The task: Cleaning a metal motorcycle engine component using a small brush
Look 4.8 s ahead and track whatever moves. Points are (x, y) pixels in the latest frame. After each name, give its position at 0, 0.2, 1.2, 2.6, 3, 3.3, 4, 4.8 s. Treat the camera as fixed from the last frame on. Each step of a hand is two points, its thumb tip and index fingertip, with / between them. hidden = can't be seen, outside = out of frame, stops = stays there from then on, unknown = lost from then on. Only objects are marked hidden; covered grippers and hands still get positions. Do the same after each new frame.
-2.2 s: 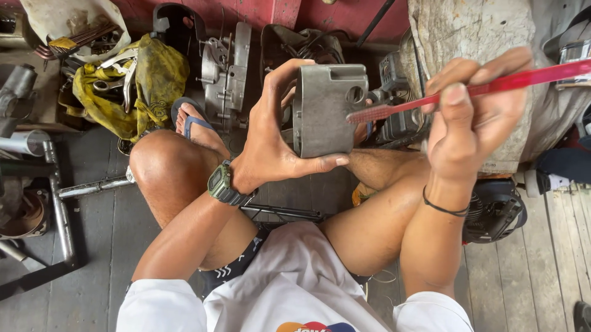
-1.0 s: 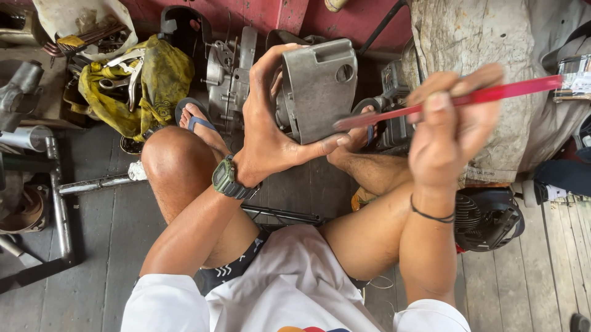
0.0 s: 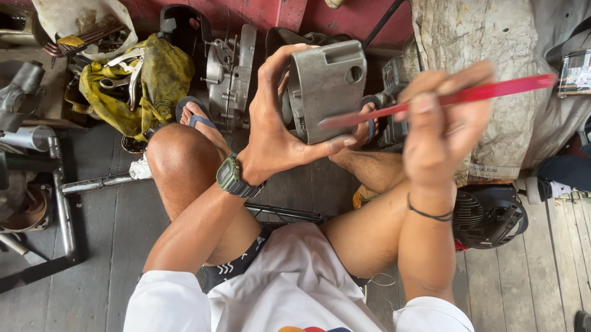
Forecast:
gray metal engine cover: (327, 91) (326, 92) (331, 97) (337, 109) (335, 110) (338, 111) (345, 122) (358, 165)
red toothbrush: (439, 101) (426, 103) (440, 98) (439, 100) (463, 89) (462, 91) (438, 98) (434, 87)
left hand: (348, 138)/(299, 51) (349, 138)/(297, 51) (350, 147)/(304, 55) (353, 158)/(318, 67) (354, 158)/(314, 67) (355, 158)/(321, 69) (355, 168)/(335, 77) (351, 212)/(368, 123)
right hand: (421, 94)/(442, 93) (409, 96)/(432, 92) (424, 89)/(449, 87) (424, 97)/(448, 92) (462, 78)/(478, 85) (464, 79)/(479, 87) (433, 88)/(452, 88) (411, 94)/(427, 89)

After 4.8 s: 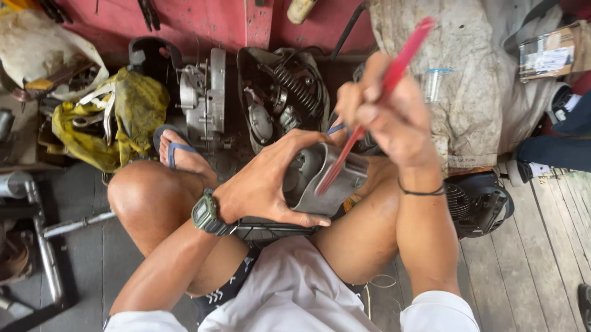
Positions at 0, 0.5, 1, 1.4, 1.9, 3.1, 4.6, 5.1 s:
gray metal engine cover: (325, 180) (328, 183) (331, 186) (329, 190) (324, 193) (324, 192) (316, 179) (313, 178)
red toothbrush: (380, 100) (363, 110) (369, 113) (386, 103) (392, 105) (392, 106) (395, 114) (387, 119)
left hand: (325, 227)/(329, 138) (328, 229)/(331, 143) (329, 233)/(334, 151) (329, 235)/(333, 156) (327, 237)/(333, 161) (324, 237)/(328, 158) (316, 224)/(318, 138) (313, 223)/(314, 136)
right hand: (360, 109)/(374, 102) (347, 124)/(358, 110) (355, 124)/(365, 109) (384, 94)/(394, 81) (386, 99)/(395, 85) (382, 122)/(389, 100) (363, 125)/(384, 112) (357, 130)/(377, 118)

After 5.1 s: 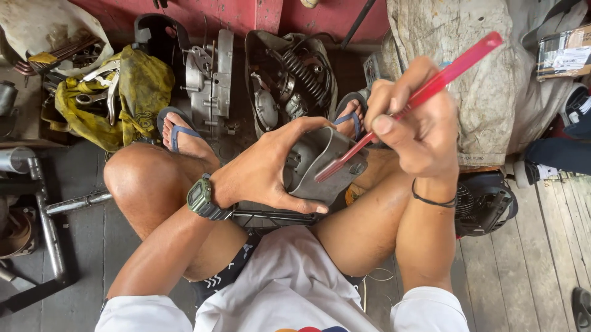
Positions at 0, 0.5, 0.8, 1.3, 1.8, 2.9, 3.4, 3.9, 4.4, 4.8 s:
gray metal engine cover: (325, 166) (324, 169) (326, 170) (325, 169) (324, 166) (319, 159) (314, 145) (292, 114) (286, 102) (284, 96)
red toothbrush: (409, 108) (420, 100) (402, 102) (421, 94) (439, 87) (435, 84) (429, 91) (424, 94) (399, 106) (413, 93)
left hand: (322, 212)/(329, 123) (320, 216)/(327, 124) (322, 216)/(330, 126) (322, 215)/(330, 125) (324, 211)/(332, 124) (319, 204)/(322, 115) (320, 193)/(313, 101) (307, 159)/(271, 69) (309, 156)/(257, 58) (312, 143)/(253, 52)
right hand: (377, 117)/(398, 106) (394, 111)/(416, 100) (376, 111)/(396, 98) (391, 96)/(413, 87) (408, 87)/(433, 80) (405, 81)/(430, 73) (405, 87)/(427, 81) (405, 89)/(428, 85) (377, 100)/(399, 96) (399, 82)/(419, 81)

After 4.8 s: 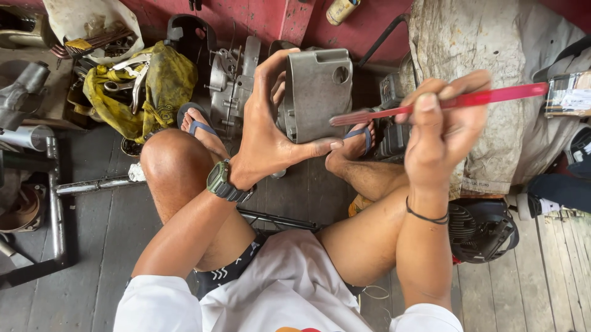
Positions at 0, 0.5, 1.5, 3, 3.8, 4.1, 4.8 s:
gray metal engine cover: (318, 97) (317, 100) (338, 101) (334, 92) (327, 86) stops
red toothbrush: (439, 104) (417, 97) (446, 106) (415, 120) (456, 114) (452, 112) (414, 125)
left hand: (338, 143)/(294, 54) (323, 100)/(306, 64) (358, 131)/(310, 57) (361, 140)/(300, 50) (352, 133)/(289, 41) (350, 132)/(290, 43) (351, 131)/(295, 48)
right hand: (427, 93)/(445, 93) (426, 86)/(430, 89) (451, 95)/(460, 100) (407, 111)/(424, 113) (456, 103)/(469, 107) (451, 101)/(464, 105) (398, 115)/(420, 118)

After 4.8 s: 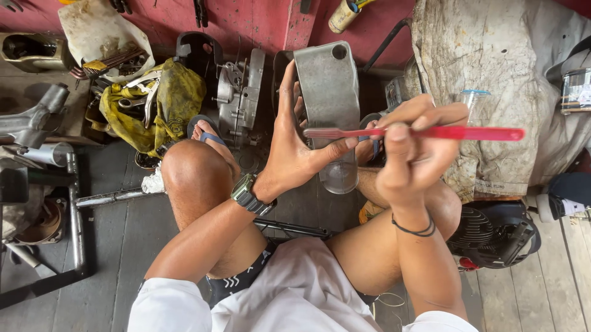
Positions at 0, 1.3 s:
red toothbrush: (414, 133) (439, 124)
left hand: (353, 140)/(295, 61) (353, 137)/(285, 54)
right hand: (397, 124)/(421, 125) (429, 113)/(448, 115)

